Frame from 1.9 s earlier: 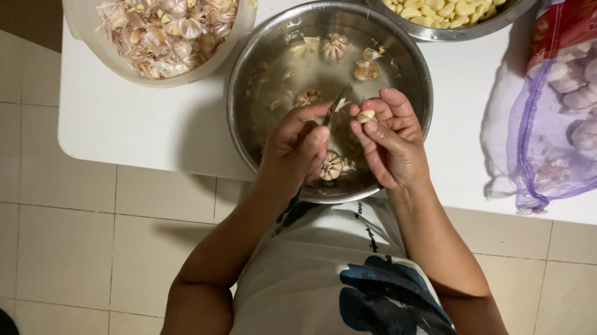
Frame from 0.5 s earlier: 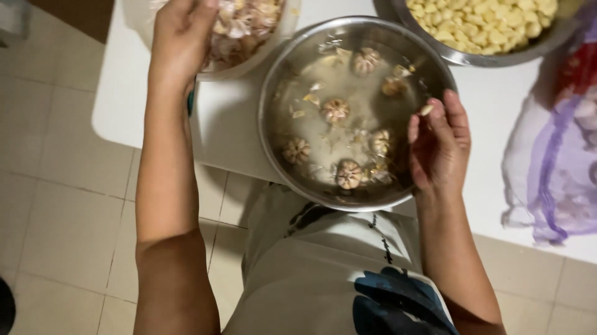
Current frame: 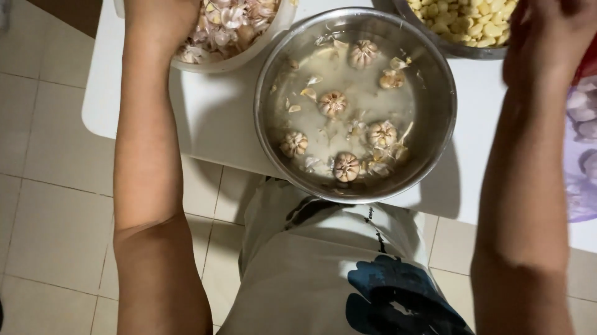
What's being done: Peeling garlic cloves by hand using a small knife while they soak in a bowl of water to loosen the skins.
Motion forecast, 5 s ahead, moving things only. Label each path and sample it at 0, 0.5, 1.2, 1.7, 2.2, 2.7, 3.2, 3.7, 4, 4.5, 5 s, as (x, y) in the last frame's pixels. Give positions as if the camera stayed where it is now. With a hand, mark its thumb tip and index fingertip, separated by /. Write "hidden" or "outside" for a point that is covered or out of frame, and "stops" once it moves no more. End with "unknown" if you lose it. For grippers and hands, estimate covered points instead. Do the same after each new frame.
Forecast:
small knife with dark green handle: hidden hidden (368, 118) (367, 121) (365, 126) (360, 125) (363, 126) (348, 124) (364, 124) stops
slender garlic clove: hidden hidden (389, 110) (384, 116) (378, 124) (375, 123) (376, 120) (378, 117) (380, 118) (382, 118) (385, 122)
right hand: outside/(541, 11) (356, 128)/(351, 130) (386, 109)/(386, 96) (384, 113)/(384, 104) (373, 119)/(374, 113) (364, 126)/(366, 116) (373, 126)/(379, 113) (387, 117)/(387, 108) (386, 120)/(390, 109) (390, 123)/(389, 111) (384, 130)/(401, 97)

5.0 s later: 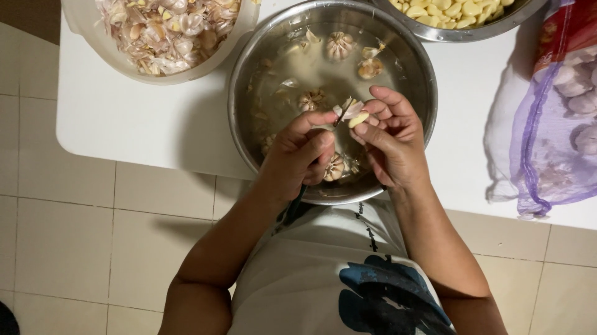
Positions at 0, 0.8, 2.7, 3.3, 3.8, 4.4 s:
small knife with dark green handle: (336, 124) (253, 138) (139, 86) (231, 140) (343, 82) (342, 89)
slender garlic clove: (358, 119) (360, 120) outside hidden hidden hidden
small orange-brown cluster of garlic cloves: (369, 69) (369, 69) (369, 69) (341, 94) (347, 96) (360, 101)
left hand: (326, 137)/(334, 119) (277, 101)/(285, 72) outside (273, 52)/(280, 30) (349, 111)/(342, 87) (348, 97)/(350, 88)
right hand: (358, 128)/(373, 92) (363, 127)/(372, 87) outside (344, 102)/(344, 87) (354, 112)/(360, 84) (368, 102)/(364, 85)

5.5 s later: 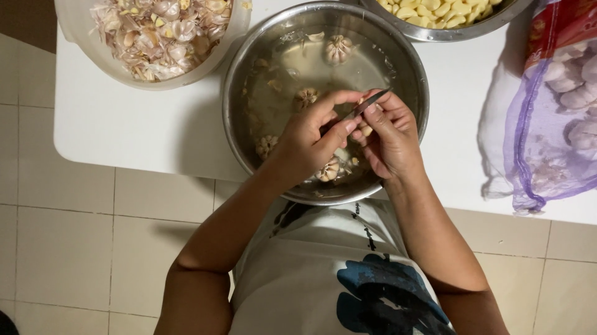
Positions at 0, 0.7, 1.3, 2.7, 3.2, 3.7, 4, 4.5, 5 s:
small orange-brown cluster of garlic cloves: (368, 128) (366, 132) (363, 133) (381, 125) (371, 137) (369, 140) (367, 143) (365, 145) (385, 126)
left hand: (353, 123)/(361, 97) (355, 123)/(361, 104) (348, 118)/(352, 107) (347, 124)/(351, 102) (342, 122)/(351, 105) (353, 133)/(357, 100) (351, 131)/(360, 101) (346, 131)/(359, 102) (341, 131)/(352, 106)
right hand: (370, 106)/(366, 102) (368, 109)/(364, 109) (363, 110)/(362, 105) (365, 111)/(365, 103) (367, 108)/(361, 104) (368, 107)/(359, 108) (369, 111)/(361, 113) (368, 112)/(362, 115) (369, 113)/(370, 105)

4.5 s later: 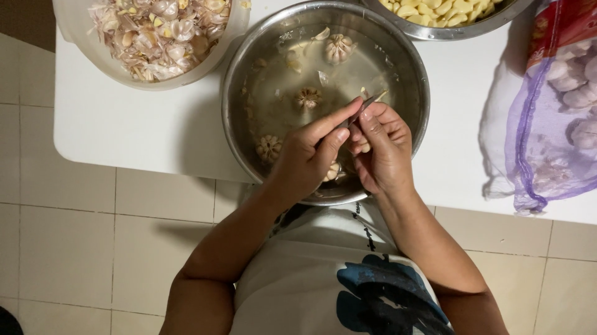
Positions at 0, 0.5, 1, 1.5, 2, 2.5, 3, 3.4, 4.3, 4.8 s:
small knife with dark green handle: (351, 120) (348, 122) (352, 127) (341, 122) (351, 131) (325, 115) (152, 27) outside (325, 115) (295, 128)
small orange-brown cluster of garlic cloves: (365, 145) (384, 125) (384, 127) (373, 137) (369, 142) (386, 131) (389, 85) (391, 47) (330, 124) (353, 115)
left hand: (345, 131)/(358, 102) (340, 130)/(351, 106) (346, 135)/(353, 104) (336, 131)/(347, 105) (344, 139)/(352, 107) (325, 125)/(340, 95) (168, 15)/(162, 27) (110, 9)/(103, 12) (333, 142)/(320, 123) (323, 129)/(329, 123)
right hand: (367, 112)/(362, 114) (368, 113)/(369, 104) (365, 117)/(369, 108) (371, 111)/(363, 101) (365, 112)/(359, 105) (364, 115)/(361, 102) outside (394, 52)/(382, 21) (331, 135)/(337, 111) (360, 113)/(349, 100)

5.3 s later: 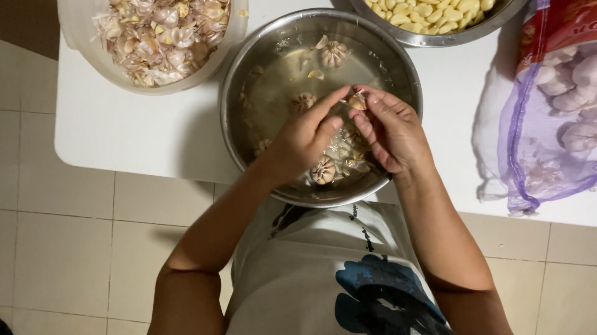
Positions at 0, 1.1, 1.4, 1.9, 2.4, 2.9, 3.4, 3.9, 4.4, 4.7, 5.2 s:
small knife with dark green handle: hidden (351, 108) (347, 109) (343, 106) (350, 109) (348, 102) (327, 103) (336, 114) (338, 129) stops
small orange-brown cluster of garlic cloves: (358, 101) (363, 101) (359, 105) (353, 106) (360, 111) (356, 108) (349, 116) (359, 107) (356, 110) stops
left hand: (338, 124)/(344, 94) (347, 117)/(354, 104) (344, 115)/(349, 106) (340, 111)/(345, 104) (343, 120)/(348, 111) (340, 115)/(344, 106) (322, 108)/(325, 99) (332, 120)/(333, 102) (335, 131)/(344, 108) (336, 134)/(342, 113) (337, 137)/(343, 109)
right hand: (373, 99)/(360, 91) (364, 106)/(385, 72) (359, 107)/(390, 71) (363, 107)/(363, 97) (356, 115)/(364, 102) (356, 112)/(364, 97) (354, 122)/(353, 104) (364, 118)/(364, 97) (368, 119)/(367, 98) (368, 114)/(362, 100) (362, 116)/(361, 98)

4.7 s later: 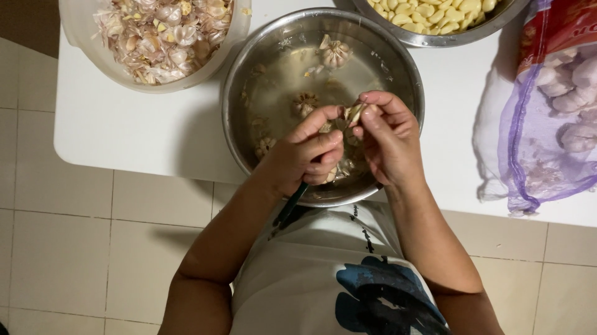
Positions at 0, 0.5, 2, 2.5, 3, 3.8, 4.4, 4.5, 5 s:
small knife with dark green handle: (338, 127) (339, 130) (341, 129) (336, 126) (316, 121) (333, 115) (334, 120) stops
small orange-brown cluster of garlic cloves: (355, 113) (356, 110) (353, 113) (351, 114) (351, 106) (351, 95) (353, 99) stops
left hand: (338, 132)/(344, 111) (339, 135)/(345, 107) (336, 134)/(344, 112) (333, 132)/(340, 112) (315, 129)/(322, 104) (330, 122)/(337, 96) (332, 125)/(340, 98) (331, 123)/(339, 97) (333, 128)/(336, 97)
right hand: (370, 112)/(364, 99) (364, 115)/(363, 96) (362, 116)/(365, 104) (353, 116)/(358, 101) (444, 6)/(466, 9) (353, 107)/(369, 78) (358, 106)/(370, 87) (366, 103)/(367, 87) (358, 107)/(365, 90)

